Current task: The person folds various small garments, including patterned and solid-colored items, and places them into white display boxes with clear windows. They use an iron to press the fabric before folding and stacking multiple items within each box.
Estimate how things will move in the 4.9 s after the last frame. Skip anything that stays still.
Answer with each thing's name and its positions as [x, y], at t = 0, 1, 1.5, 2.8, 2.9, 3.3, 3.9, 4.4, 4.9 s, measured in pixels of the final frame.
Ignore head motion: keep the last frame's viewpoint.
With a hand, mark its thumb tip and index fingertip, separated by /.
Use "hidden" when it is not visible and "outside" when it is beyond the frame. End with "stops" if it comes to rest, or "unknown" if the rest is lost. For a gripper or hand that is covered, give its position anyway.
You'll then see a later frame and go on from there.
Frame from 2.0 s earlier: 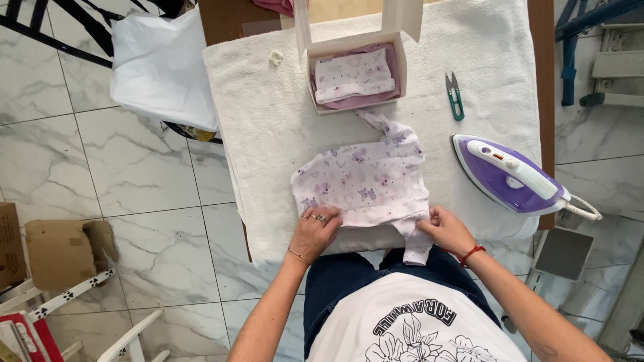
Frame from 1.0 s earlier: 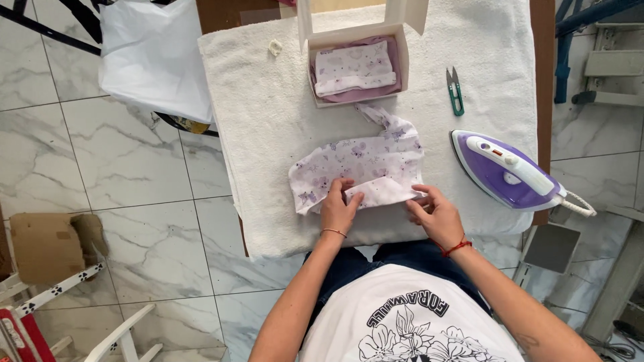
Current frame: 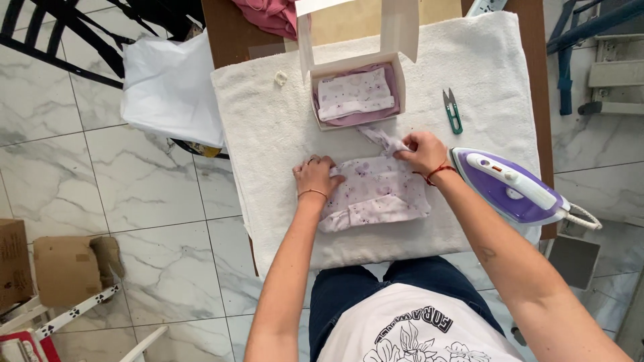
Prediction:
white and lilac patterned baby bodysuit: [370, 191] [364, 203] [365, 200] [368, 198] [369, 199] [373, 205] [374, 200] [397, 197] [389, 196]
left hand: [344, 180]/[331, 167] [377, 172]/[364, 155] [361, 190]/[350, 188] [335, 192]/[329, 187] [335, 190]/[330, 185] [324, 196]/[319, 190] [330, 214]/[323, 208] [357, 202]/[356, 197] [350, 185]/[344, 177]
right hand: [396, 158]/[403, 145] [402, 201]/[396, 189] [393, 179]/[398, 178] [366, 211]/[366, 182] [367, 210]/[368, 182] [371, 214]/[371, 187] [358, 236]/[357, 208] [365, 222]/[366, 197] [374, 209]/[381, 190]

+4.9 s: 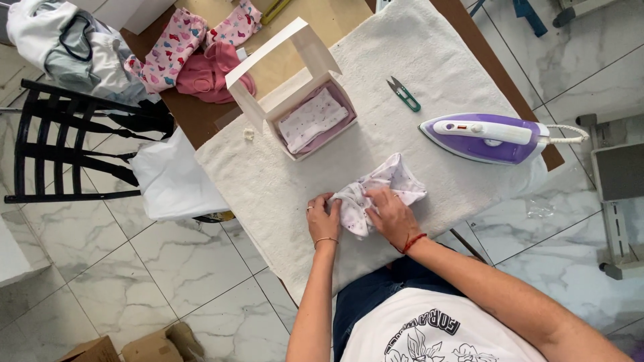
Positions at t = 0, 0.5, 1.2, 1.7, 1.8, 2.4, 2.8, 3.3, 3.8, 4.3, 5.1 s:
white and lilac patterned baby bodysuit: [376, 196] [379, 193] [399, 178] [408, 171] [398, 171] [398, 180] [404, 184] [368, 171] [285, 110] [290, 105] [353, 207]
white window box with lilac clothes: [314, 120] [314, 120] [314, 120] [314, 120] [314, 120] [314, 120] [314, 120] [314, 120] [314, 120] [317, 123] [360, 197]
left hand: [340, 201]/[333, 196] [356, 210]/[335, 212] [390, 194]/[368, 183] [401, 185]/[393, 186] [396, 188]/[395, 189] [364, 191]/[365, 196] [372, 183]/[361, 183] [349, 170]/[346, 178] [291, 147]/[271, 142] [284, 154]/[270, 135] [356, 221]/[357, 212]
right hand: [367, 213]/[364, 195] [366, 222]/[361, 196] [404, 185]/[402, 166] [409, 176]/[408, 173] [419, 174]/[415, 176] [418, 192]/[417, 199] [410, 183]/[428, 177] [365, 155]/[382, 155] [298, 94]/[318, 90] [342, 117]/[350, 107] [380, 223]/[376, 205]

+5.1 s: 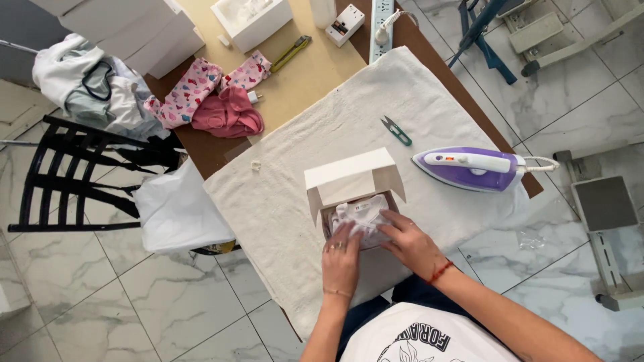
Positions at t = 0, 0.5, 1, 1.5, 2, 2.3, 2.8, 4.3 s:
white and lilac patterned baby bodysuit: [361, 219] [366, 239] [366, 239] [366, 239] [366, 239] [366, 239] [361, 238] [359, 229]
left hand: [360, 240]/[361, 232] [353, 243]/[340, 235] [312, 243]/[311, 203] [329, 261]/[340, 250] [356, 272]/[346, 246] [337, 254]/[325, 245] stops
right hand: [382, 242]/[378, 225] [399, 230]/[400, 224] [411, 218]/[393, 178] [413, 240]/[398, 230] [407, 259]/[399, 232] [403, 240]/[405, 225] [394, 236]/[401, 231] [393, 233]/[403, 224]

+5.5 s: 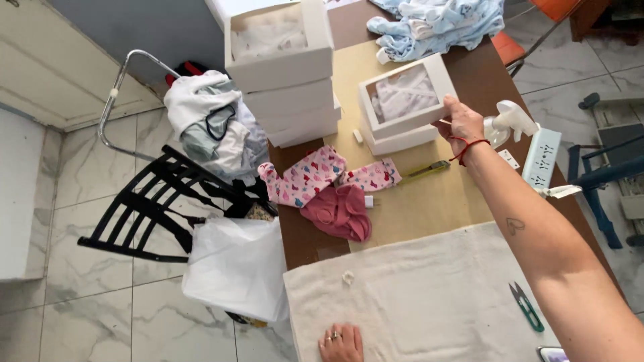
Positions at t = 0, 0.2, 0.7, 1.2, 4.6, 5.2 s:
pink patterned baby pants: [306, 177] [306, 177] [308, 174] [326, 255] hidden hidden
right hand: [446, 97]/[444, 101] [442, 104]/[449, 103] [324, 165]/[343, 164] [343, 319]/[348, 277] outside outside

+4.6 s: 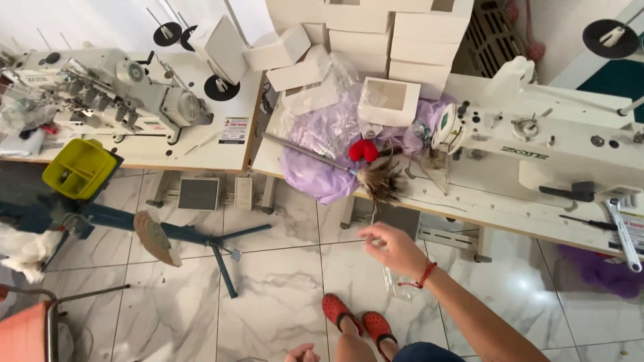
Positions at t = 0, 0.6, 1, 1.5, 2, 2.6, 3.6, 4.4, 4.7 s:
white window box: [388, 102] [374, 69] [378, 53] [273, 290] outside outside outside outside outside
right hand: [367, 242]/[361, 233] [390, 107]/[398, 68] [389, 89]/[393, 49] [351, 275]/[292, 224] outside outside outside outside outside

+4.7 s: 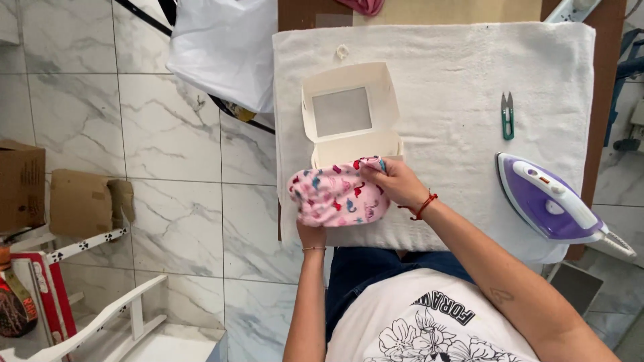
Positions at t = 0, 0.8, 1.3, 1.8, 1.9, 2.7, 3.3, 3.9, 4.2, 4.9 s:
pink patterned baby pants: [339, 195] [379, 232] [362, 191] [356, 190] [356, 186] [359, 180] [365, 174] [365, 174] [340, 139] [359, 151]
white window box: [354, 151] [360, 180] [357, 175] [359, 174] [357, 173] [352, 171] [365, 163] [364, 166] [337, 136] [355, 148]
solid dusty pink baby garment: [362, 5] [362, 5] [362, 5] [362, 5] [362, 5] [362, 5] [362, 5] outside outside [449, 189]
left hand: [313, 206]/[312, 196] [327, 214]/[334, 200] [332, 211]/[320, 178] [327, 212]/[317, 195] [326, 213]/[315, 196] [347, 192]/[346, 184] [355, 199]/[357, 195] [317, 173]/[315, 166] [298, 147]/[289, 141] [461, 217]/[463, 196]
right hand: [365, 171]/[365, 171] [384, 215]/[384, 222] [377, 175]/[383, 175] [380, 165]/[384, 159] [383, 161]/[388, 152] [383, 179]/[371, 166] [434, 58]/[437, 74] outside outside/[523, 8] [512, 232]/[502, 234]

